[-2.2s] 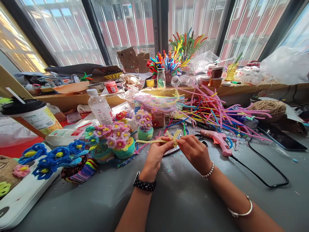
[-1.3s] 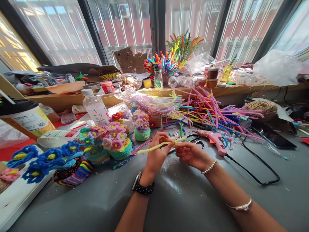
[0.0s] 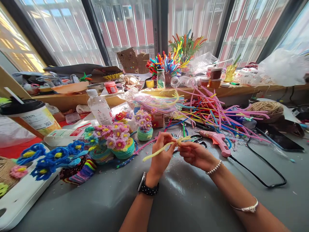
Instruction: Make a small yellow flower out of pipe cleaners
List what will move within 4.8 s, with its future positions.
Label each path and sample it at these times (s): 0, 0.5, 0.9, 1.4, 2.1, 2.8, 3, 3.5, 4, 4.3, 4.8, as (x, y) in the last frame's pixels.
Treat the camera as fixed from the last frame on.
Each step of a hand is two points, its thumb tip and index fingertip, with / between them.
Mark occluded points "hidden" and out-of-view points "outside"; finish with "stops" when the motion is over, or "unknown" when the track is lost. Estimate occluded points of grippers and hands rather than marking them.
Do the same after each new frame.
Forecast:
left hand: (176, 143)/(172, 139) (174, 141)/(165, 135) (175, 141)/(167, 135) (175, 140)/(168, 136) (177, 142)/(171, 137) (180, 146)/(173, 141) (179, 144)/(171, 140) (180, 146)/(176, 140) (179, 143)/(180, 143) (182, 148)/(182, 145) (179, 143)/(175, 142)
right hand: (180, 144)/(182, 148) (180, 145)/(175, 143) (179, 145)/(176, 146) (181, 141)/(180, 144) (178, 142)/(176, 143) (183, 138)/(180, 143) (188, 134)/(184, 138) (178, 143)/(170, 137) (177, 145)/(170, 136) (179, 141)/(171, 143) (178, 143)/(177, 141)

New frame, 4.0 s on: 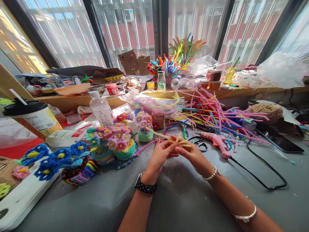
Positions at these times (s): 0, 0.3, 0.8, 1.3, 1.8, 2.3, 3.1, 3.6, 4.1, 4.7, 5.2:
right hand: (178, 146)/(170, 138) (180, 142)/(172, 145) (179, 144)/(177, 142) (179, 143)/(179, 146) (182, 142)/(183, 147) (182, 142)/(181, 142) (181, 144)/(180, 143) (182, 146)/(176, 145) (181, 148)/(175, 145) (181, 147)/(176, 146) (180, 145)/(179, 148)

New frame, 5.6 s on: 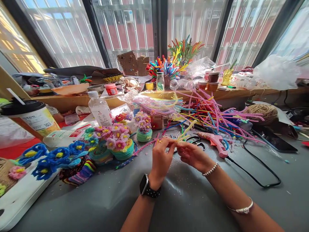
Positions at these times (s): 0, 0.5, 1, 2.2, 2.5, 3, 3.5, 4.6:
yellow pipe cleaner flower: (177, 140) (175, 140) (176, 140) (174, 142) (174, 141) (174, 141) (177, 148) (175, 141)
left hand: (176, 143)/(178, 143) (174, 142)/(175, 144) (174, 144)/(176, 143) (173, 140)/(173, 141) (173, 140)/(172, 141) (179, 144)/(172, 139) (184, 158)/(180, 148) (175, 143)/(173, 142)
right hand: (179, 144)/(179, 149) (178, 146)/(176, 145) (176, 145)/(177, 148) (177, 144)/(175, 143) (181, 140)/(178, 137) (180, 141)/(176, 140) (178, 146)/(178, 152) (182, 138)/(180, 139)

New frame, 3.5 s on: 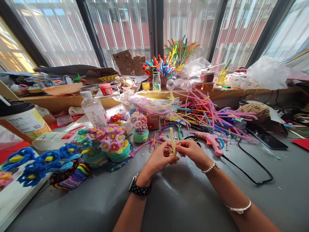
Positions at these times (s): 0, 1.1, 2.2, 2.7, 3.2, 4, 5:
yellow pipe cleaner flower: (173, 148) (171, 141) (170, 143) (170, 142) (173, 143) (170, 143) (168, 141)
left hand: (181, 158)/(176, 148) (171, 143)/(169, 142) (169, 142)/(168, 142) (169, 142)/(166, 141) (173, 144)/(170, 144) (170, 142)/(168, 143) (166, 140)/(157, 133)
right hand: (174, 147)/(175, 152) (178, 138)/(176, 140) (175, 146)/(171, 146) (177, 143)/(174, 142) (174, 143)/(170, 146) (175, 145)/(172, 144) (175, 141)/(172, 145)

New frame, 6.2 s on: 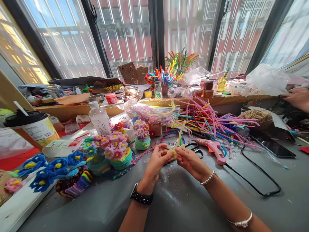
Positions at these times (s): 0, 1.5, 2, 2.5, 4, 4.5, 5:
yellow pipe cleaner flower: (174, 151) (171, 150) (172, 153) (178, 156) (180, 159) (170, 149) (174, 151)
left hand: (175, 153)/(167, 147) (169, 149)/(163, 143) (170, 151)/(167, 147) (176, 155)/(176, 151) (181, 161)/(175, 154) (169, 148)/(163, 147) (173, 151)/(167, 150)
right hand: (177, 150)/(176, 152) (177, 149)/(175, 150) (178, 153)/(176, 152) (182, 151)/(182, 150) (194, 138)/(194, 138) (182, 149)/(179, 146) (178, 152)/(177, 153)

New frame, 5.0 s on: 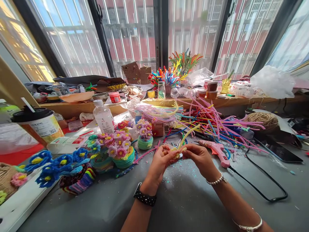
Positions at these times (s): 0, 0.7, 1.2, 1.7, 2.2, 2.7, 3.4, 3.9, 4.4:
left hand: (177, 151)/(170, 150) (175, 150)/(169, 147) (175, 150)/(169, 147) (175, 151)/(167, 147) (177, 151)/(168, 146) (175, 150)/(167, 147) (175, 150)/(166, 146) (177, 152)/(170, 145) (178, 157)/(180, 152)

